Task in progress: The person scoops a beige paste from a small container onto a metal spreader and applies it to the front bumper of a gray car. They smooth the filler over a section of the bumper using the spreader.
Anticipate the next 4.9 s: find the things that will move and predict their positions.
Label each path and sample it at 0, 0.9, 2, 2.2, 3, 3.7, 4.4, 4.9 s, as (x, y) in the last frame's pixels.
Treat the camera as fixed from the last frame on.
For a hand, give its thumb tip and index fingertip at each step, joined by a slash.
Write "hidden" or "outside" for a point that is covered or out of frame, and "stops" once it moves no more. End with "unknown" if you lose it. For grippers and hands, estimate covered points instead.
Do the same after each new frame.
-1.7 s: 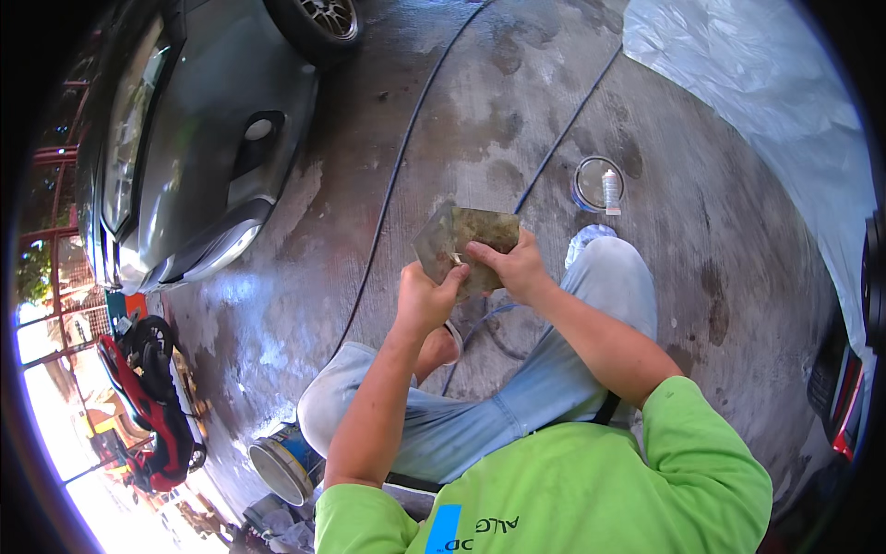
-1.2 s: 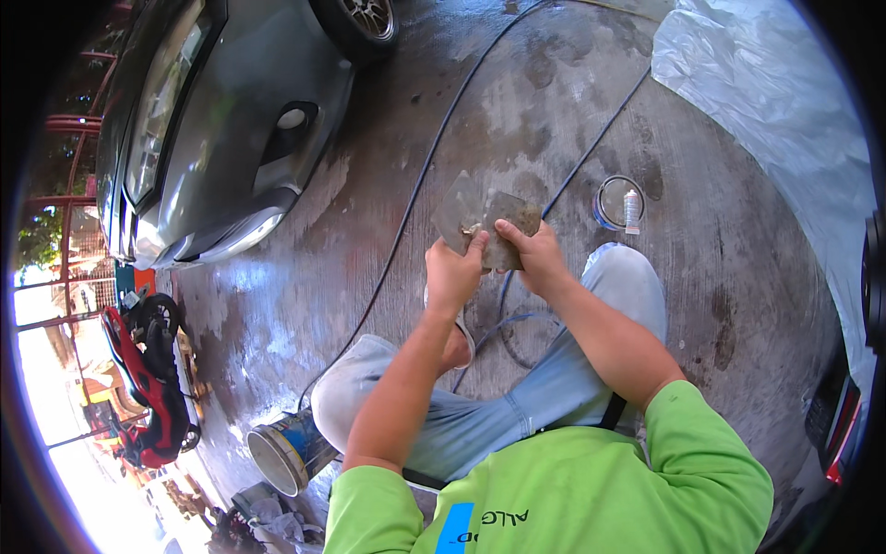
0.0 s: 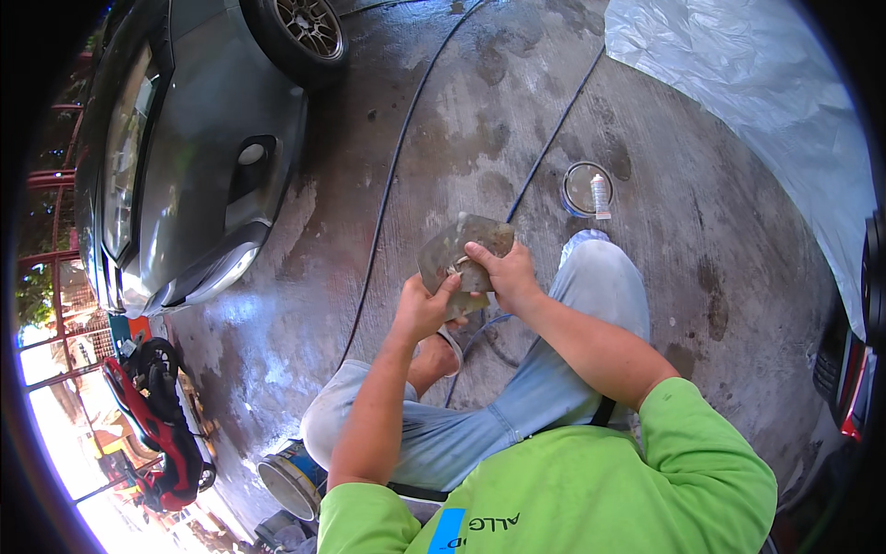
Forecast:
large metal spreader: (442, 256) (401, 243) (386, 216) (367, 215) (417, 194) (455, 250) (504, 197) (434, 214)
small stained metal spreader: (486, 249) (451, 236) (456, 273) (450, 285) (556, 221) (516, 273) (581, 239) (518, 244)
left hand: (458, 276)/(458, 276) (398, 241)/(406, 245) (396, 212)/(408, 217) (376, 214)/(400, 217) (413, 206)/(425, 220) (384, 219)/(402, 227) (397, 209)/(394, 221) (438, 217)/(441, 210)
right hand: (468, 245)/(473, 240) (452, 252)/(445, 248) (464, 256)/(465, 247) (449, 296)/(456, 288) (541, 184)/(512, 188) (489, 225)/(489, 222) (545, 183)/(517, 183) (507, 193)/(498, 219)

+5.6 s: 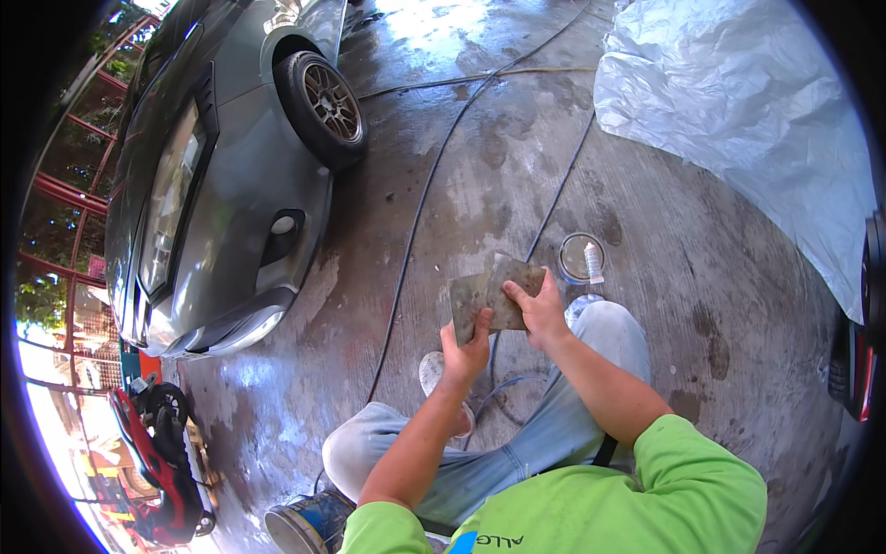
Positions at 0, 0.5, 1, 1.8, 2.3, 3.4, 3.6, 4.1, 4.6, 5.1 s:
large metal spreader: (471, 303) (466, 315) (454, 299) (464, 317) (471, 346) (471, 347) (481, 295) (492, 299) (479, 270) (417, 305)
small stained metal spreader: (515, 289) (503, 297) (502, 284) (496, 306) (485, 288) (515, 368) (531, 325) (521, 333) (542, 303) (529, 293)
left hand: (488, 310)/(488, 311) (489, 322)/(486, 319) (464, 296)/(469, 296) (480, 321)/(478, 316) (465, 333)/(465, 334) (454, 291)/(457, 298) (437, 290)/(438, 300) (472, 298)/(473, 275) (445, 297)/(438, 283) (439, 303)/(438, 298)
right hand: (505, 282)/(518, 269) (494, 293)/(504, 273) (496, 282)/(504, 265) (489, 303)/(501, 282) (483, 289)/(483, 276) (473, 330)/(483, 338) (511, 276)/(504, 287) (489, 293)/(484, 316) (515, 262)/(509, 272) (500, 254)/(519, 247)

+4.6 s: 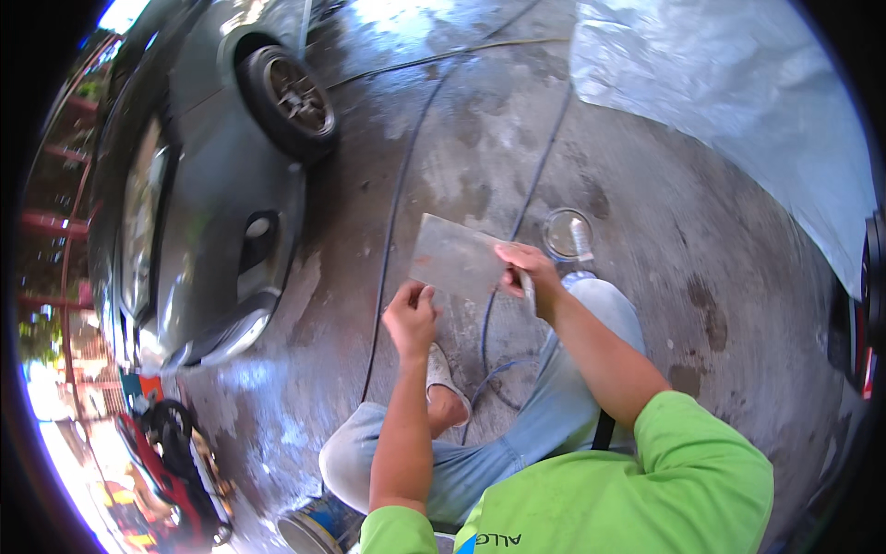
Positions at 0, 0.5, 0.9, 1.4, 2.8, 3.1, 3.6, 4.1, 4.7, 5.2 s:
large metal spreader: (457, 260) (396, 302) (398, 362) (463, 327) (427, 346) (427, 354) (412, 337) (343, 325) (348, 285) (262, 300)
small stained metal spreader: (527, 289) (514, 278) hidden hidden hidden hidden hidden (435, 331) (401, 324) (496, 307)
round metal can lid: (568, 233) (568, 233) (567, 231) (565, 230) (601, 246) (584, 296) (581, 299) (586, 293) stops
left hand: (426, 290)/(417, 276) (418, 299)/(418, 292) (411, 369)/(412, 357) (433, 377)/(435, 362) (433, 352)/(429, 348) (426, 376)/(421, 368) (421, 349)/(433, 356) (363, 330)/(359, 316) (351, 279)/(390, 290) (267, 287)/(298, 290)
right hand: (495, 248)/(489, 260) (479, 239)/(499, 230) (553, 251)/(579, 198) (562, 247)/(576, 200) (594, 272)/(620, 223) (574, 321)/(595, 266) (564, 303)/(592, 264) (472, 251)/(463, 266) (397, 358)/(397, 322) (509, 331)/(510, 314)

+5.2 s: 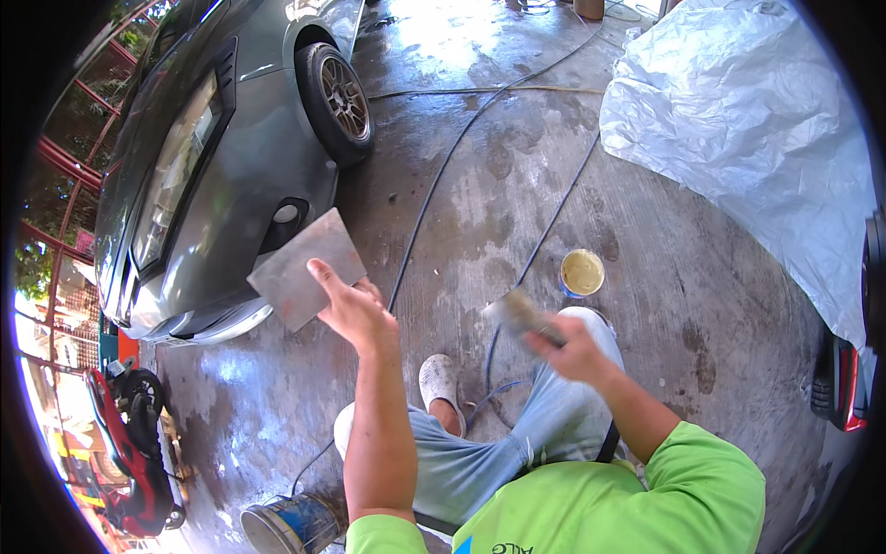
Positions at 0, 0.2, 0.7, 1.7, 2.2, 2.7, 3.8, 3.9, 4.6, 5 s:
large metal spreader: (307, 269) (342, 265) (367, 278) (390, 295) (404, 294) (444, 281) (458, 253) (464, 253) (518, 244) (485, 239)
small stained metal spreader: (523, 317) (610, 259) (586, 261) (582, 262) (580, 271) (570, 273) (602, 247) (608, 243) (563, 266) (545, 259)
left hand: (317, 256)/(345, 267) (342, 259)/(348, 256) (387, 285)/(383, 278) (406, 309)/(394, 300) (421, 309)/(412, 305) (445, 290)/(438, 284) (457, 258)/(448, 243) (461, 256)/(450, 240) (500, 241)/(505, 227) (487, 246)/(474, 228)
right hand: (532, 340)/(534, 326) (603, 272)/(610, 256) (585, 268)/(593, 252) (590, 268)/(586, 254) (583, 273)/(589, 260) (575, 280)/(573, 267) (601, 256)/(605, 242) (605, 253)/(610, 240) (602, 290)/(573, 267) (579, 297)/(536, 274)

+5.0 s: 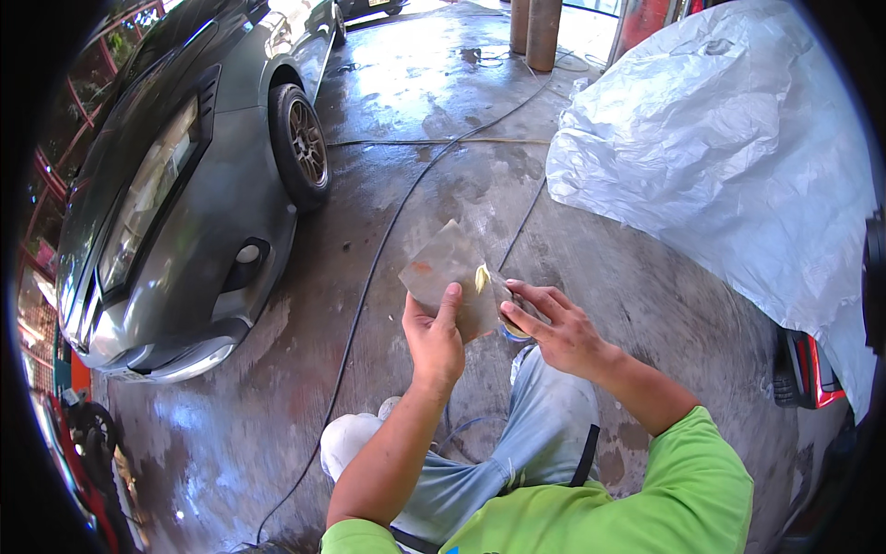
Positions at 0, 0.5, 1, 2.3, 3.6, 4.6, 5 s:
large metal spreader: (450, 280) (427, 277) (422, 269) (462, 317) (427, 305) (453, 328) (453, 326)
small stained metal spreader: (504, 295) (558, 271) (505, 317) (481, 292) (422, 253) (435, 278) (433, 275)
small white hardener tube: (551, 363) (551, 363) (551, 363) (551, 363) (501, 277) (478, 312) (474, 310)
left hand: (452, 285)/(439, 270) (419, 285)/(405, 269) (415, 276)/(406, 265) (444, 320)/(452, 317) (421, 297)/(429, 299) (451, 319)/(455, 332) (451, 319)/(452, 336)
right hand: (535, 328)/(498, 307) (564, 294)/(573, 262) (530, 329)/(511, 299) (483, 328)/(472, 307) (512, 284)/(504, 259) (502, 306)/(492, 298) (502, 307)/(495, 300)

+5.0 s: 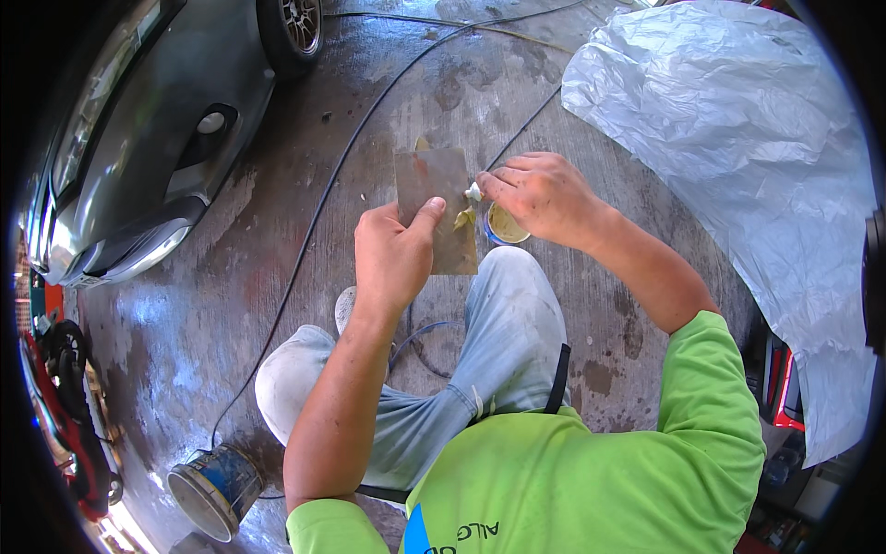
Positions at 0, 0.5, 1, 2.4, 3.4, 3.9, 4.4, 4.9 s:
large metal spreader: (436, 211) (435, 216) (381, 200) (404, 182) (351, 181) (365, 194) (313, 188) (386, 194)
small stained metal spreader: (422, 143) (419, 156) (415, 170) (474, 146) (488, 168) (425, 191) (409, 246) (456, 173)
small white hardener tube: (475, 191) (471, 200) (514, 274) hidden hidden hidden hidden hidden
left hand: (436, 201)/(433, 223) (436, 206)/(433, 225) (346, 205)/(375, 186) (400, 197)/(377, 174) (346, 195)/(327, 174) (349, 207)/(334, 197) (310, 202)/(297, 186) (385, 216)/(372, 188)
right hand: (502, 198)/(495, 189) (499, 207)/(488, 189) (516, 269)/(515, 263) (518, 175)/(486, 155) (488, 212)/(454, 196) (438, 249)/(398, 232) (427, 276)/(384, 272) (466, 216)/(435, 196)

